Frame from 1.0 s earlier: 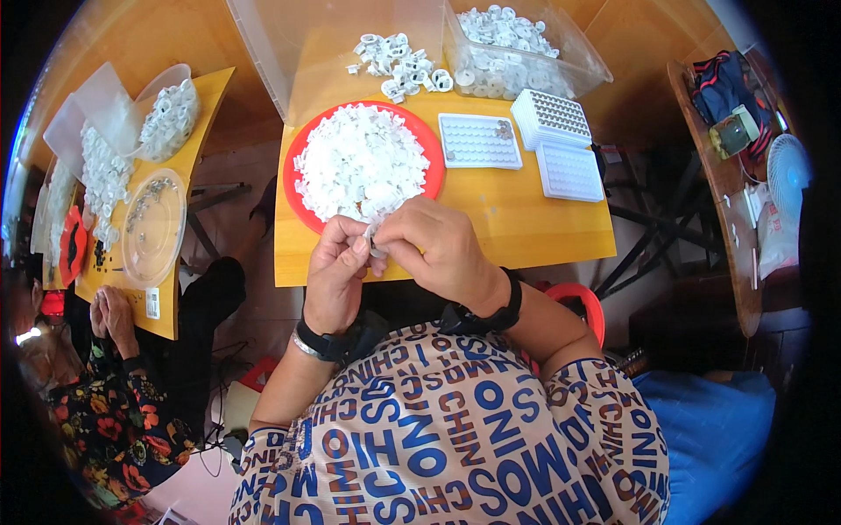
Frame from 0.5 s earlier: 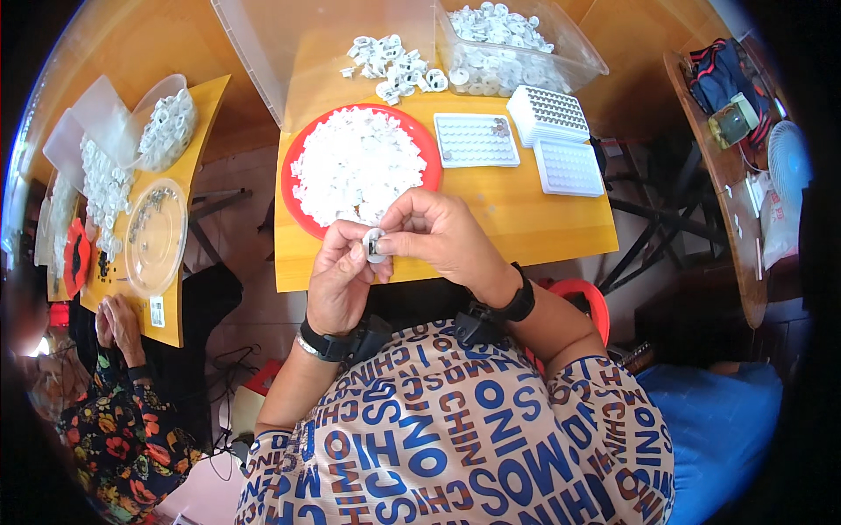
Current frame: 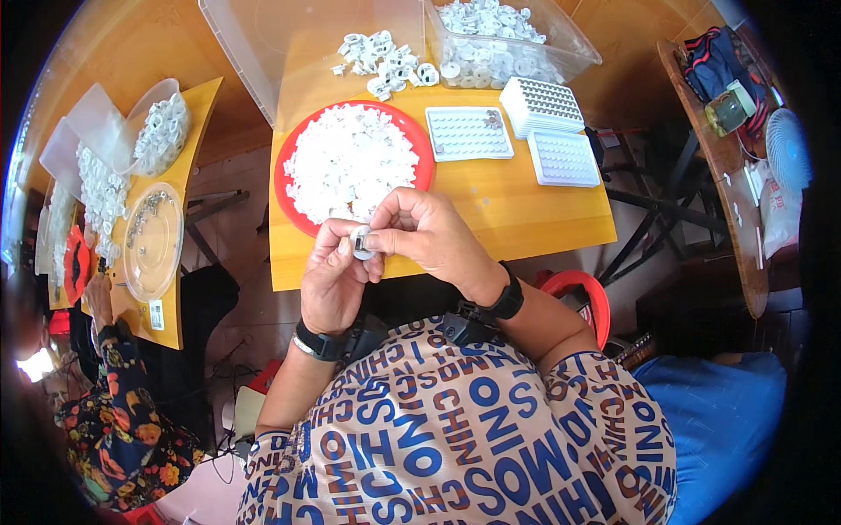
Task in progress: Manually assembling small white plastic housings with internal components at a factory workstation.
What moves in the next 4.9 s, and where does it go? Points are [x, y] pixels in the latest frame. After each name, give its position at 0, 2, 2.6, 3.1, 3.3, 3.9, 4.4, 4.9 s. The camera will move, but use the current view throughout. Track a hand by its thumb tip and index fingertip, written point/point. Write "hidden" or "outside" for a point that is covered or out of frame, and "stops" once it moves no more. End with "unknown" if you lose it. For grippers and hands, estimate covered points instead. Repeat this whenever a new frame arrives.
left hand: [340, 237]/[358, 233] [336, 237]/[357, 228] [343, 238]/[358, 235] [340, 231]/[356, 233] [339, 231]/[355, 234] [345, 229]/[357, 237] [339, 230]/[355, 237] [323, 224]/[343, 228]
right hand: [372, 239]/[378, 231] [370, 235]/[367, 221] [368, 240]/[362, 227] [356, 233]/[353, 231] [356, 233]/[354, 229] [363, 228]/[357, 223] [359, 243]/[355, 227] [398, 169]/[397, 155]

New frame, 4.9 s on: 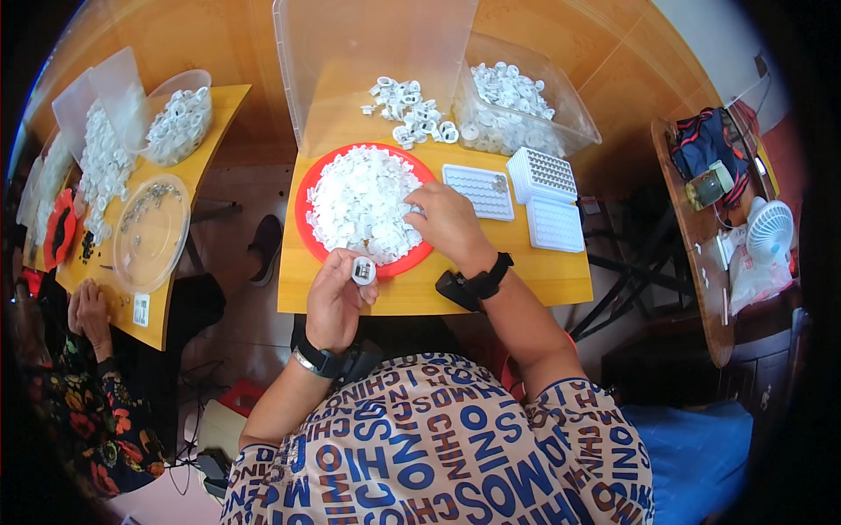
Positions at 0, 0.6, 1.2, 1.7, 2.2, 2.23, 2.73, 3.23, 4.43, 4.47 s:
small white plastic insert: hidden hidden [378, 249] [376, 248] [380, 248] [379, 248] [376, 254] [371, 254] [365, 273] [366, 273]
left hand: [343, 256]/[360, 262] [342, 256]/[361, 259] [335, 253]/[361, 243] [332, 256]/[358, 247] [339, 258]/[365, 252] [342, 259]/[367, 254] [341, 257]/[362, 258] [340, 262]/[362, 261] stops
right hand: [411, 215]/[412, 202] [394, 227]/[392, 232] [385, 252]/[380, 243] [384, 252]/[374, 235] [388, 250]/[374, 235] [389, 251]/[374, 236] [383, 253]/[371, 245] [378, 256]/[371, 243] [375, 270]/[374, 267] [376, 270]/[374, 266]

